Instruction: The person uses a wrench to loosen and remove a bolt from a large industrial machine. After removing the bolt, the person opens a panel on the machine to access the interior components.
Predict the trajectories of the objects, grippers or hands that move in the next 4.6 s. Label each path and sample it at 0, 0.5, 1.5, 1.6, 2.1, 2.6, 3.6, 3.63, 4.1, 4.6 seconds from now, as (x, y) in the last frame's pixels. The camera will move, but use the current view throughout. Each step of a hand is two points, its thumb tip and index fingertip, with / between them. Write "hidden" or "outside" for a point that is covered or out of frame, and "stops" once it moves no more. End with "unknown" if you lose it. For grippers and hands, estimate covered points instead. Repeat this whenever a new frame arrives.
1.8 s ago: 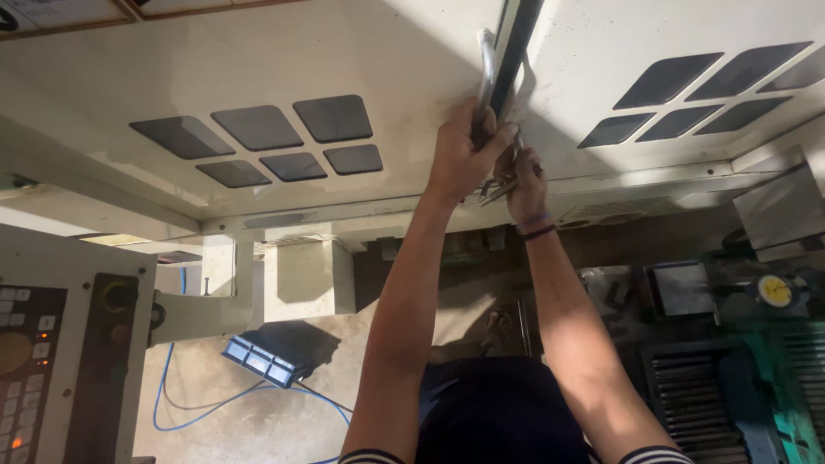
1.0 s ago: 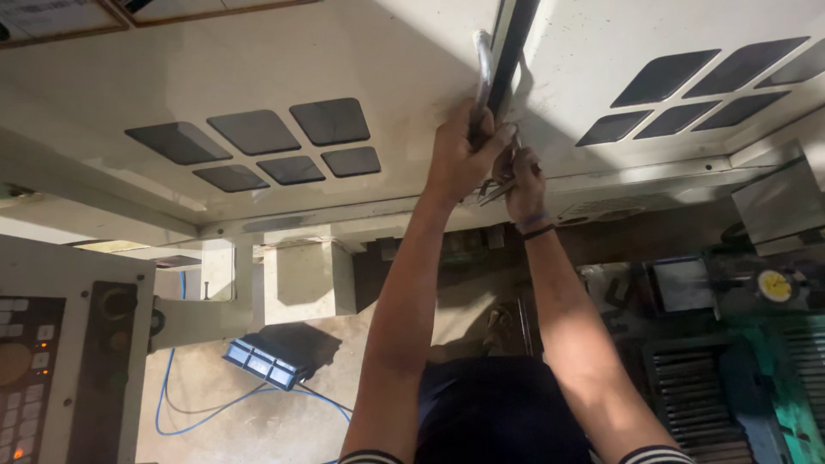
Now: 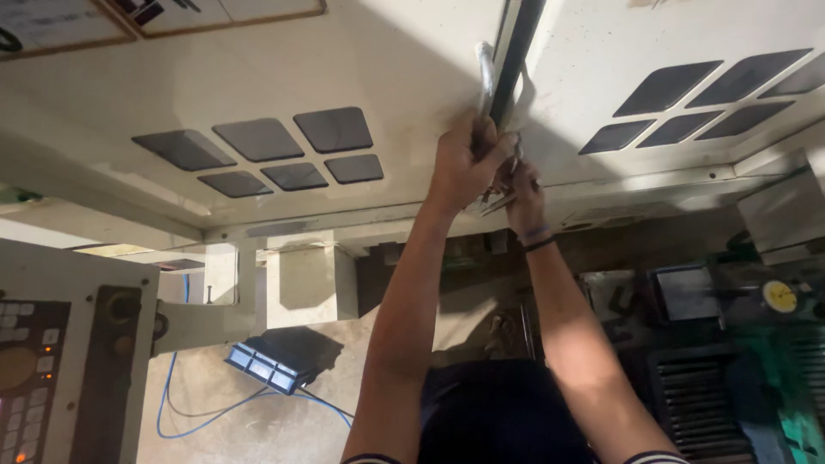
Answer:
left hand: (511, 137)/(487, 143) (510, 140)/(485, 147) (511, 153)/(489, 155) (510, 154)/(488, 156) (510, 160)/(486, 163) (514, 153)/(492, 155) (510, 141)/(491, 143) stops
right hand: (525, 163)/(510, 171) (522, 170)/(503, 174) (524, 185)/(500, 171) (525, 186)/(502, 177) (523, 194)/(500, 181) (518, 189)/(503, 179) (520, 181)/(502, 174) stops

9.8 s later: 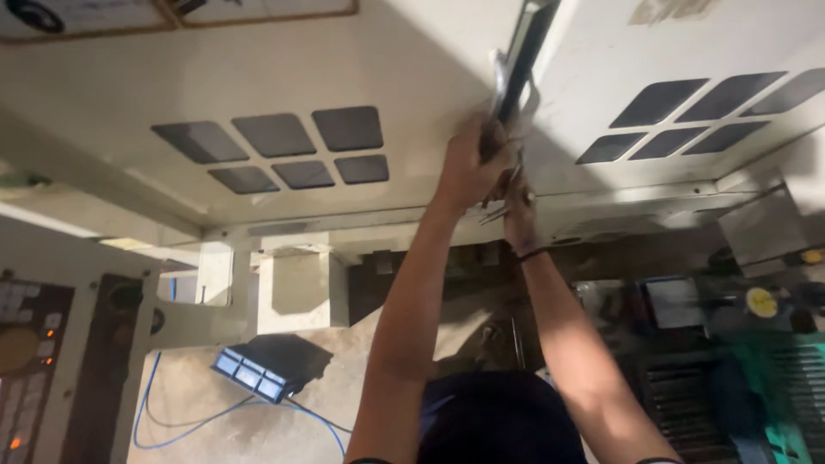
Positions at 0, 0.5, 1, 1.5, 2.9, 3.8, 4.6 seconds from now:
cream sliding machine door with tape residue: (641, 82) (638, 90) (612, 91) stops
bunch of thin metal rods: (496, 211) (497, 216) (475, 224) stops
right hand: (517, 181)/(503, 180) (498, 189)/(508, 157) (479, 195)/(482, 168) (489, 199)/(490, 168) stops

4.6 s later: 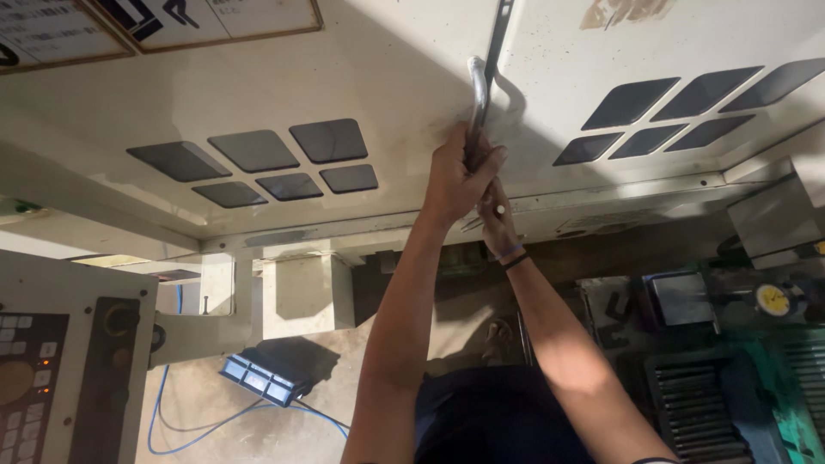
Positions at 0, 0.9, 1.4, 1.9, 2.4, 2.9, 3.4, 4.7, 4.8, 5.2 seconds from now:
bunch of thin metal rods: (476, 218) (476, 220) (477, 219) (479, 220) (479, 217) (481, 216) (483, 217) stops
left hand: (501, 151)/(482, 152) (501, 153)/(484, 155) (501, 153)/(483, 153) (503, 154)/(484, 154) (502, 152)/(484, 151) (502, 154)/(485, 152) (503, 159)/(485, 155) (502, 174)/(484, 164) (501, 173)/(484, 167) (504, 162)/(484, 159)
right hand: (486, 197)/(484, 167) (486, 196)/(484, 165) (486, 197)/(485, 168) (486, 197)/(485, 168) (485, 192)/(483, 166) (493, 186)/(474, 175) (492, 189)/(480, 177) (492, 208)/(484, 189) (492, 206)/(482, 186) (491, 196)/(485, 176)

